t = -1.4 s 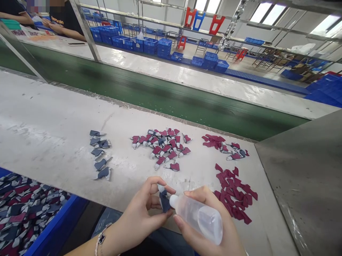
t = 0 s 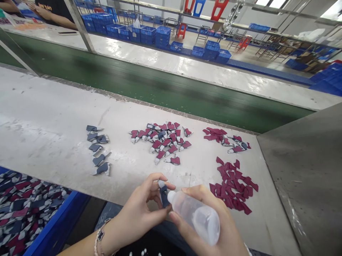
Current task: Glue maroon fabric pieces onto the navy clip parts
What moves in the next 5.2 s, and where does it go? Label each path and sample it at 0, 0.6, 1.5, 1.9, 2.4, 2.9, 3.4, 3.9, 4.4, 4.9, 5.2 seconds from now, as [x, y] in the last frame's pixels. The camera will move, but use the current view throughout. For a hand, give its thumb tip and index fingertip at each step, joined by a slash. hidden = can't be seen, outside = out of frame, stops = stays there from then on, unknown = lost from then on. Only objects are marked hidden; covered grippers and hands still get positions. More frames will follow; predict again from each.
translucent glue bottle: [194, 215] [196, 231] [200, 229] [206, 231] [206, 225] [202, 185] [179, 170] stops
navy clip part: [164, 195] [163, 193] [161, 195] [163, 198] [163, 199] [153, 193] [153, 185] [158, 190] [161, 190] [165, 188] [164, 187]
maroon fabric piece: hidden hidden hidden hidden hidden hidden hidden hidden [217, 164] [193, 198] [173, 200]
left hand: [170, 209]/[167, 181] [168, 206]/[165, 179] [164, 204]/[162, 182] [166, 208]/[163, 182] [167, 210]/[165, 183] [160, 202]/[150, 185] [159, 193]/[152, 181] [162, 195]/[157, 187] [164, 195]/[161, 190] [168, 196]/[163, 182] [166, 195]/[162, 185]
right hand: [176, 212]/[178, 200] [175, 225]/[178, 217] [176, 220]/[180, 219] [181, 220]/[184, 219] [181, 219]/[185, 211] [200, 192]/[198, 172] [172, 176]/[176, 164] [211, 154]/[211, 150] [212, 161]/[212, 159] [190, 197]/[189, 200] [176, 202]/[179, 203]

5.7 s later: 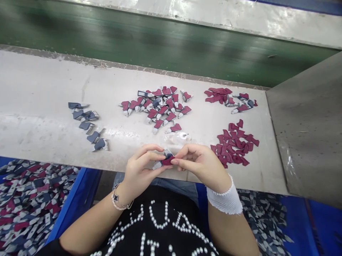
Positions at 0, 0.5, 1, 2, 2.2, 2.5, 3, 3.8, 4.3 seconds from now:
translucent glue bottle: [178, 138] [178, 138] [178, 138] [178, 138] [178, 138] [178, 138] [178, 138] [180, 137] [170, 134]
navy clip part: [166, 157] [165, 162] [165, 168] [158, 179] [159, 179] [157, 172] [193, 106] hidden hidden
maroon fabric piece: [167, 161] [167, 165] [166, 172] hidden hidden hidden [192, 105] hidden hidden
left hand: [168, 165]/[164, 159] [168, 171]/[164, 164] [169, 177]/[165, 171] [166, 180]/[159, 181] [168, 183]/[159, 180] [166, 179]/[157, 179] [30, 228]/[54, 191] unknown
right hand: [169, 160]/[176, 163] [170, 161]/[171, 159] [170, 164]/[168, 168] [178, 182]/[159, 174] [179, 183]/[159, 174] [169, 179]/[155, 175] [196, 98]/[192, 100] [188, 132]/[183, 128] [169, 143]/[167, 135]

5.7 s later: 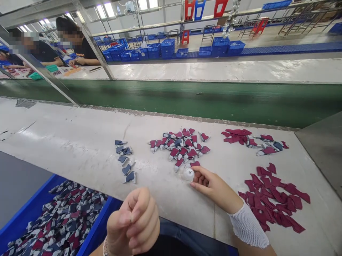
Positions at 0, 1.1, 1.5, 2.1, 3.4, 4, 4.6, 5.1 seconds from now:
translucent glue bottle: [189, 174] [189, 168] [205, 179] [255, 211] [240, 215] [224, 196] [246, 244] [237, 250]
navy clip part: [130, 177] [130, 177] [133, 177] [172, 191] [174, 186] [171, 187] [189, 216] [190, 226]
left hand: [133, 215]/[130, 216] [151, 230]/[147, 229] [139, 183]/[138, 170] [176, 201]/[172, 177] [182, 188]/[176, 181] [180, 193]/[173, 187] [195, 231]/[186, 212] [198, 241]/[192, 220]
right hand: [191, 182]/[189, 172] [186, 172]/[184, 166] [199, 183]/[201, 182] [249, 223]/[233, 197] [238, 244]/[219, 204] [226, 208]/[208, 192] outside/[222, 222] [202, 245]/[213, 225]

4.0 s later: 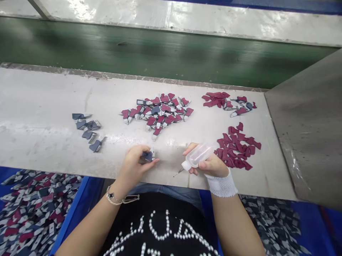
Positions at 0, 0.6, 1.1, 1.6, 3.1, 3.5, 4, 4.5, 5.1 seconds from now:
translucent glue bottle: [198, 156] [210, 194] [201, 200] [202, 199] [213, 217] [209, 218] [211, 205] [232, 182] [177, 140]
navy clip part: [149, 156] [159, 180] [161, 187] [162, 187] [166, 182] [165, 178] [164, 180] [159, 176] [154, 165]
left hand: [158, 160]/[150, 156] [170, 190]/[162, 177] [172, 197]/[167, 182] [175, 199]/[168, 183] [171, 189]/[167, 178] [171, 185]/[166, 175] [173, 189]/[167, 178] [171, 188]/[160, 172] [161, 170]/[150, 162]
right hand: [199, 166]/[184, 155] [195, 219]/[194, 182] [173, 206]/[186, 187] [175, 202]/[184, 187] [181, 217]/[198, 213] [180, 214]/[198, 211] [180, 204]/[192, 196] [198, 181]/[202, 157] [177, 146]/[171, 132]

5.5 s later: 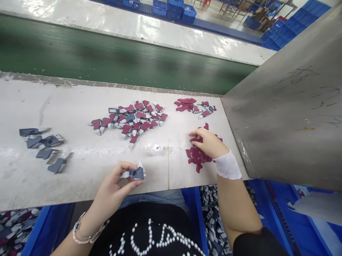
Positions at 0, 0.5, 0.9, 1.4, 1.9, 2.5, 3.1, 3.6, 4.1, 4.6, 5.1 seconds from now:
navy clip part: [137, 173] [141, 173] [145, 172] [147, 168] [144, 177] [145, 183] [146, 191] [146, 194] [145, 188] [142, 185] [143, 181]
maroon fabric piece: hidden [194, 142] [185, 154] [148, 173] [146, 180] [146, 187] [147, 196] [147, 197] [145, 192] [137, 157] [132, 133]
left hand: [140, 176]/[135, 171] [144, 176]/[138, 173] [147, 175]/[141, 172] [150, 176]/[144, 174] [149, 187]/[141, 181] [150, 193]/[143, 188] [153, 203]/[145, 194] [153, 204]/[146, 196] [149, 198]/[141, 192] [148, 186]/[139, 190] [149, 190]/[139, 188]
right hand: [191, 140]/[188, 137] [196, 144]/[192, 142] [184, 154]/[185, 155] [150, 170]/[155, 170] [148, 175]/[152, 173] [150, 177]/[148, 183] [153, 187]/[155, 197] [154, 188]/[161, 201] [151, 192]/[141, 187] [157, 186]/[137, 180] [147, 186]/[136, 182]

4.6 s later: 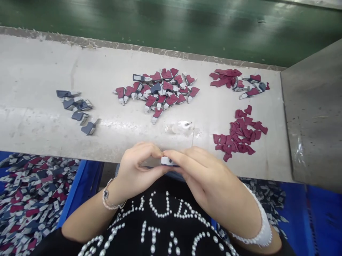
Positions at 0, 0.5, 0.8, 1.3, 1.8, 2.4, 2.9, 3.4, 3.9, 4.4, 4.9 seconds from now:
translucent glue bottle: [180, 127] [180, 127] [180, 127] [187, 128] [248, 160] [218, 187] [210, 185] [217, 186] [212, 194] stops
navy clip part: [167, 161] [166, 158] [154, 93] hidden hidden hidden hidden hidden hidden hidden hidden
navy clip part: [89, 128] [89, 128] [89, 128] [92, 129] [149, 148] [161, 158] [162, 165] [165, 163] [165, 161] stops
maroon fabric piece: [163, 131] [158, 104] [155, 91] hidden hidden hidden hidden hidden hidden hidden hidden
left hand: [171, 164]/[163, 165] [172, 167]/[162, 163] [160, 97]/[153, 98] [100, 128]/[99, 124] [147, 140]/[148, 124] [170, 166]/[161, 150] [175, 174]/[165, 157] [177, 172]/[168, 155] [176, 172]/[168, 153] [174, 168]/[166, 152] [172, 164]/[164, 151]
right hand: [183, 166]/[162, 155] [171, 163]/[160, 156] [187, 141]/[188, 125] [188, 124]/[184, 114] [238, 182]/[213, 144] [185, 188]/[197, 170] [176, 182]/[193, 170] [177, 180]/[192, 170] [173, 187]/[191, 181] [173, 191]/[190, 182] [173, 192]/[189, 182]

